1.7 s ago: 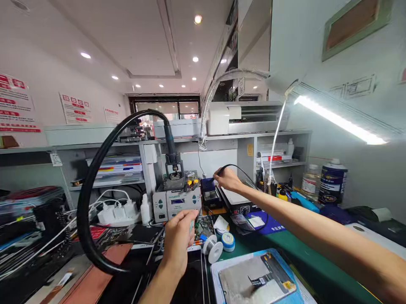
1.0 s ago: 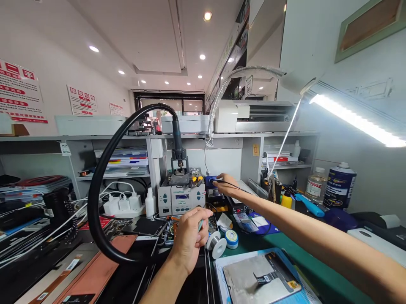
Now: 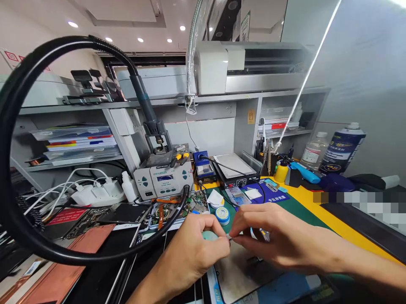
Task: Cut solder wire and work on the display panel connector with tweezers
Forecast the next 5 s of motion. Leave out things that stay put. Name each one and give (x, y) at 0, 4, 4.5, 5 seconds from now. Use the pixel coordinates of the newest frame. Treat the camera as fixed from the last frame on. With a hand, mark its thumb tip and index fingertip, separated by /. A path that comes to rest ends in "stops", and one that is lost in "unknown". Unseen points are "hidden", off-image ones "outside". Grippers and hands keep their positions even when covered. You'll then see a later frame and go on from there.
left hand: (226, 243)/(224, 251) (244, 230)/(237, 250) unknown
right hand: (239, 242)/(233, 246) (247, 247)/(248, 249) (251, 246)/(252, 249) (257, 245)/(258, 254)

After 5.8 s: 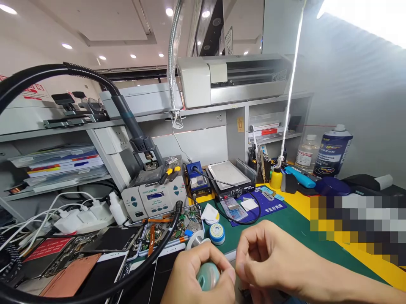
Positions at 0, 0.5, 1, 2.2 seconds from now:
yellow and black pliers: (173, 171) (173, 171) (173, 171) (175, 159)
right hand: (245, 279)/(241, 281) (233, 270)/(236, 269) (221, 237)/(231, 245) (168, 157)/(173, 156)

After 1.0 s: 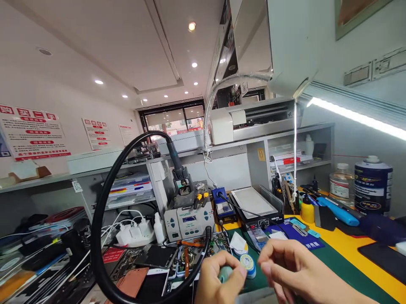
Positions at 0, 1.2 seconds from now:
yellow and black pliers: (202, 196) (206, 187)
left hand: (244, 267)/(239, 276) (182, 224)/(184, 238)
right hand: (254, 261)/(264, 273) (203, 186)/(205, 185)

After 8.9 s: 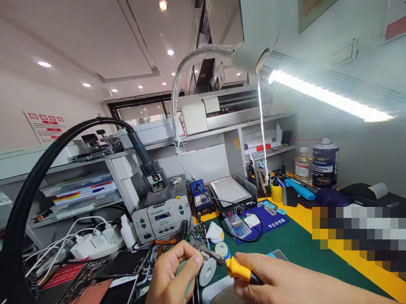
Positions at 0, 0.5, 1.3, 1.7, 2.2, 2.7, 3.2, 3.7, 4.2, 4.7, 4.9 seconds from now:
round green spool of desoldering wick: (184, 274) (184, 276) (182, 276) (185, 281) (185, 280) (185, 281) (184, 276) (184, 267) (219, 296) (227, 303) outside
yellow and black pliers: (236, 268) (240, 271) (236, 265) (230, 260) (230, 258) (230, 260) (241, 250) (243, 246) (262, 238) (263, 251) (264, 255)
left hand: (203, 246)/(198, 270) (203, 250)/(199, 274) (203, 250)/(199, 274) (201, 249)/(197, 269) (201, 248)/(197, 268) (201, 249)/(197, 268) (205, 250)/(202, 272) (194, 234)/(199, 243) (226, 275)/(230, 281) (235, 284)/(235, 287) (228, 274)/(226, 267)
right hand: (242, 288)/(240, 290) (250, 289)/outside (251, 286)/outside (254, 298)/(239, 278) (259, 303)/(237, 271) outside/(236, 272) (259, 283)/(244, 268) (269, 281)/(253, 270) (280, 263)/(272, 258) (284, 273)/(271, 267) (288, 287)/(276, 277)

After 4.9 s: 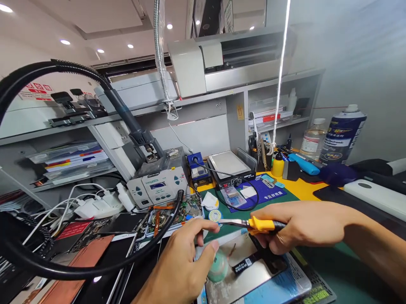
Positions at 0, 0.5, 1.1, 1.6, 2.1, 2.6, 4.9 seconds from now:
yellow and black pliers: (258, 225) (249, 235) (247, 242) (247, 244) (247, 239) (248, 223) (228, 186)
left hand: (218, 239)/(218, 232) (216, 233)/(216, 229) (217, 232)/(216, 224) (214, 227)/(213, 239) (203, 217)/(209, 229) (196, 212)/(205, 218) (68, 290)/(64, 279)
right hand: (279, 255)/(267, 245) (272, 264)/(246, 263) (278, 263)/(256, 262) (279, 263)/(247, 270) (277, 255)/(242, 255) (275, 243)/(242, 240) (226, 198)/(240, 205)

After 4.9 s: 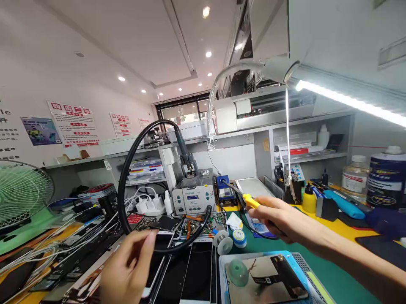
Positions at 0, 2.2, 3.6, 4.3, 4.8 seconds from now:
yellow and black pliers: (250, 202) (204, 181) stops
left hand: (155, 241)/(149, 237) (182, 221)/(180, 224) (186, 223)/(183, 227) (202, 237)/(201, 241) unknown
right hand: (248, 210)/(259, 218) (199, 183)/(203, 181) (203, 180)/(206, 179) (263, 224)/(267, 231) (268, 227)/(272, 237)

